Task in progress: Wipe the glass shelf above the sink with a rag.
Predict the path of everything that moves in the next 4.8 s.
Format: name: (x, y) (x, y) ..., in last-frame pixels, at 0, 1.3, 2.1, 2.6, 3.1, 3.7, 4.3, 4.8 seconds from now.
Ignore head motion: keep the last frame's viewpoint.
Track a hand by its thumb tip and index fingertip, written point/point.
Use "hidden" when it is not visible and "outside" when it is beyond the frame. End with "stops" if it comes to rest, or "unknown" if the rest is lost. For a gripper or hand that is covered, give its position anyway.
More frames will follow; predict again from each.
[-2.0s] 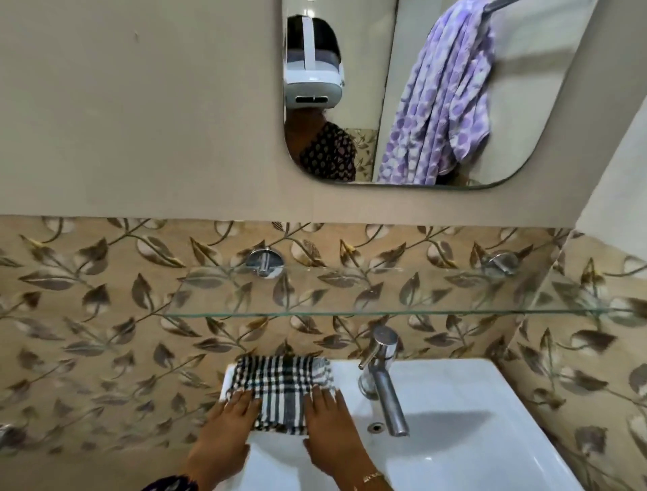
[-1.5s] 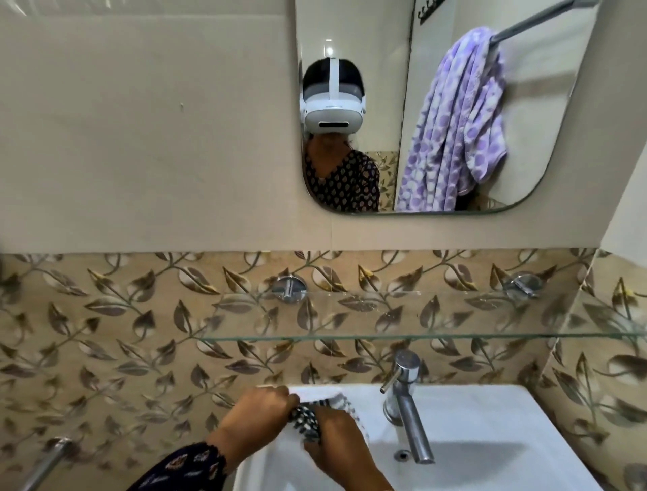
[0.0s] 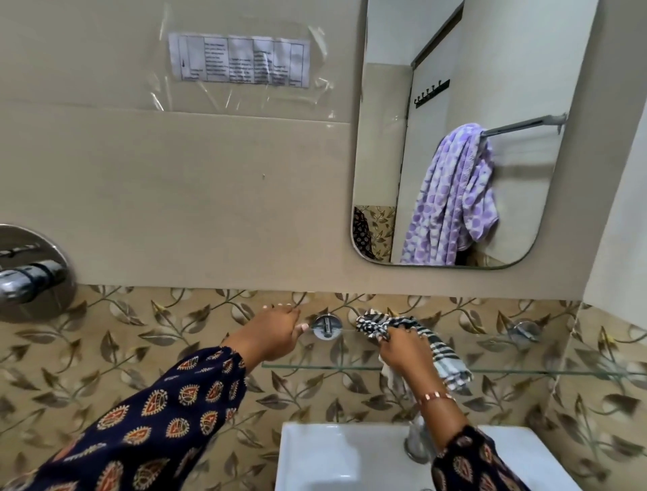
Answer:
black and white checkered rag: (420, 339) (329, 339) (335, 341) (423, 342) (494, 341) (569, 340) (576, 341) (487, 343)
left hand: (306, 324)/(298, 308) (270, 320)/(267, 314) (299, 321)/(296, 321) (387, 334)/(383, 333) (446, 333)/(436, 322) (467, 339)/(453, 332) (467, 342)/(454, 331) (449, 338)/(439, 337)
right hand: (381, 342)/(383, 342) (293, 343)/(301, 337) (298, 353)/(300, 342) (400, 352)/(401, 333) (472, 350)/(476, 333) (540, 340)/(544, 346) (541, 343)/(548, 347) (455, 356)/(452, 347)

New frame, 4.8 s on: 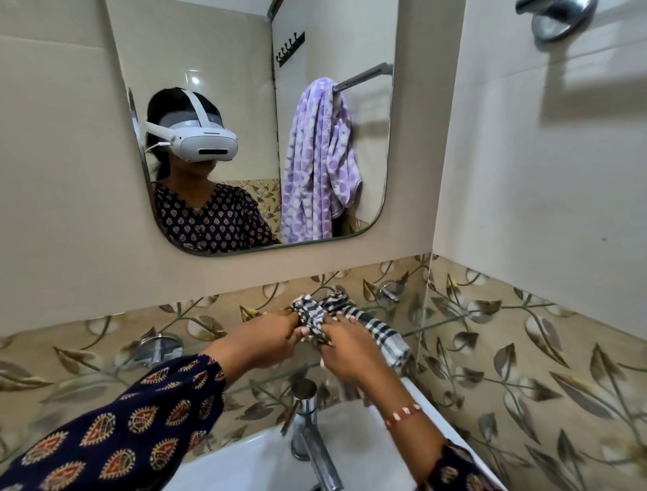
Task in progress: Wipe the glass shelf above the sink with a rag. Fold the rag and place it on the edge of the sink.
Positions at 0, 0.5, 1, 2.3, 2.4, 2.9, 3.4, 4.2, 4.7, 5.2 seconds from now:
black and white checkered rag: (352, 320) (364, 311) (213, 360) (94, 461) outside outside outside outside outside outside
left hand: (309, 328)/(303, 326) (249, 340)/(246, 317) (77, 381)/(83, 355) (1, 443)/outside (3, 438)/outside outside outside outside outside outside
right hand: (320, 343)/(319, 332) (324, 321)/(335, 321) (139, 376)/(160, 363) (117, 414)/(104, 425) (141, 416)/(108, 440) outside outside outside (257, 482)/(254, 444) outside

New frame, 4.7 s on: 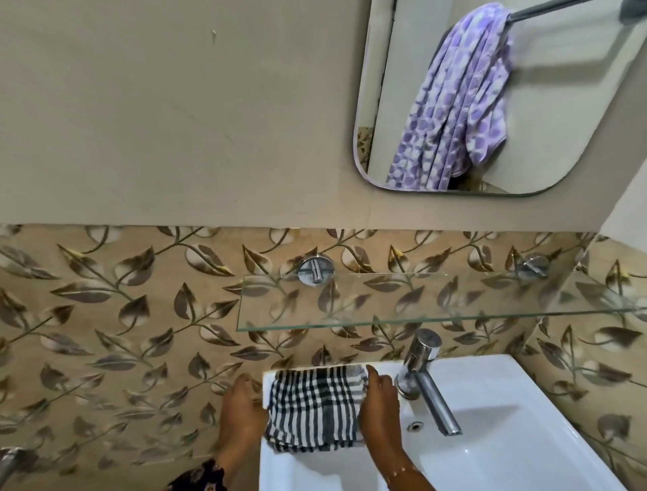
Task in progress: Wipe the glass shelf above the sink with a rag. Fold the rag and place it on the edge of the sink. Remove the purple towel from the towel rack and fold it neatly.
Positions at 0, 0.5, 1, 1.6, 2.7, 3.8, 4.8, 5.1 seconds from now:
black and white checkered rag: (315, 408) (313, 402) (300, 390) hidden hidden hidden hidden hidden
left hand: (261, 406)/(261, 381) (310, 427)/(288, 429) (356, 446)/(348, 382) outside unknown
right hand: (369, 403)/(366, 372) (320, 419)/(331, 422) (350, 439)/(364, 419) outside unknown

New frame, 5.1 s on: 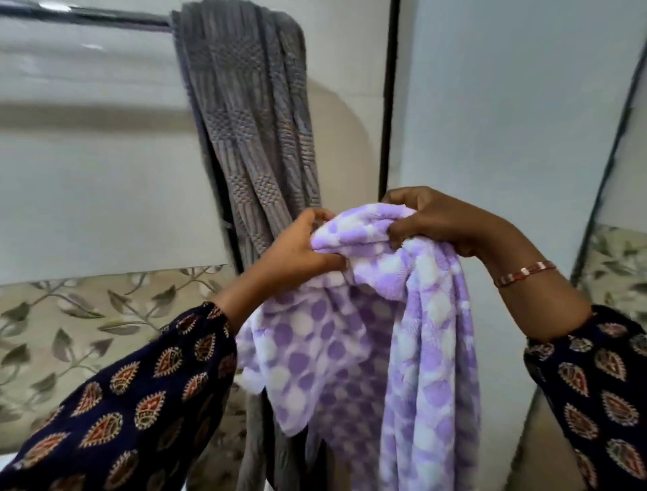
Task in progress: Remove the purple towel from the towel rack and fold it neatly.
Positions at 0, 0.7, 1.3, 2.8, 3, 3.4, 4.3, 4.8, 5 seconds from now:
purple polka dot towel: (369, 329) (412, 382) (457, 404) (447, 433) (424, 398) (424, 428) (446, 429) (408, 406) (416, 410)
left hand: (358, 266)/(347, 237) (437, 297)/(451, 273) (472, 344)/(463, 336) (491, 286)/(479, 288) (433, 226)/(431, 238) (444, 272)/(430, 282) (483, 320)/(464, 280) (391, 259)/(394, 263) (387, 266)/(382, 269)
right hand: (396, 244)/(383, 234) (465, 363)/(482, 361) (501, 289)/(506, 292) (482, 313)/(477, 319) (461, 410)/(458, 412) (467, 349)/(502, 362) (457, 280)/(476, 303) (456, 391)/(461, 395) (485, 387)/(493, 409)

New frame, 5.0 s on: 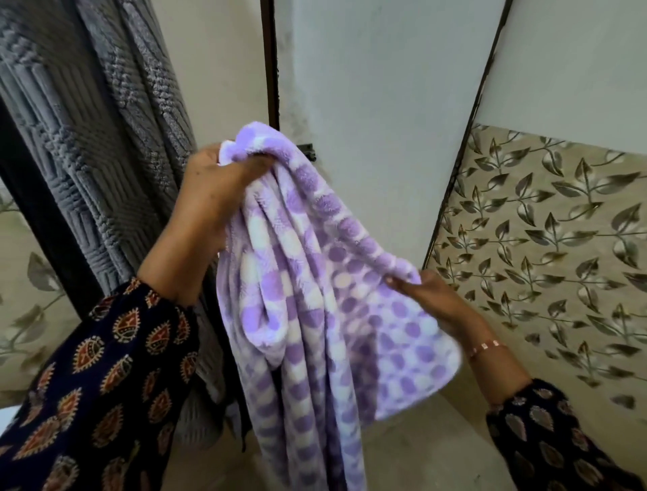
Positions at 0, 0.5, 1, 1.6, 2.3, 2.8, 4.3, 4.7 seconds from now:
purple polka dot towel: (323, 309) (338, 330) (374, 313) (382, 326) (407, 308) (411, 291) (405, 286) (422, 275)
left hand: (276, 159)/(269, 161) (356, 221)/(332, 245) (345, 192)/(343, 194) (384, 213)/(372, 182) (423, 205)/(398, 216) (395, 217)/(397, 202) (410, 232)/(390, 243) (377, 190)/(350, 212)
right hand: (382, 275)/(389, 292) (323, 203)/(337, 207) (426, 209)/(421, 213) (381, 202)/(381, 209) (430, 179)/(405, 183) (456, 141)/(430, 141) (422, 172)/(429, 172) (456, 170)/(461, 150)

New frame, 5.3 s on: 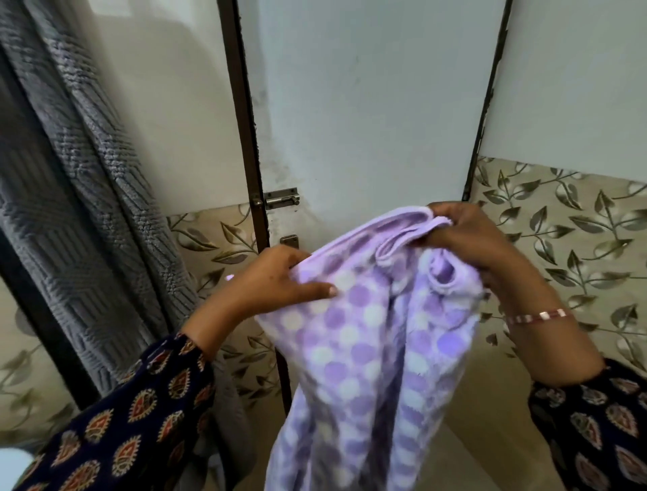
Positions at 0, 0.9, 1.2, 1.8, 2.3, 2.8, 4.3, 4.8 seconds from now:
purple polka dot towel: (374, 344) (370, 376) (342, 372) (302, 363) (305, 334) (351, 320) (366, 275) (332, 290)
left hand: (339, 290)/(313, 289) (327, 268)/(329, 275) (333, 253)/(342, 268) (297, 266)/(313, 255) (228, 206)/(238, 200) (236, 240)/(243, 233) (334, 165)/(358, 147) (233, 161)/(233, 193)
right hand: (408, 243)/(405, 233) (397, 240)/(412, 248) (333, 243)/(340, 242) (321, 269)/(303, 241) (386, 256)/(396, 251) (419, 192)/(435, 193) unknown

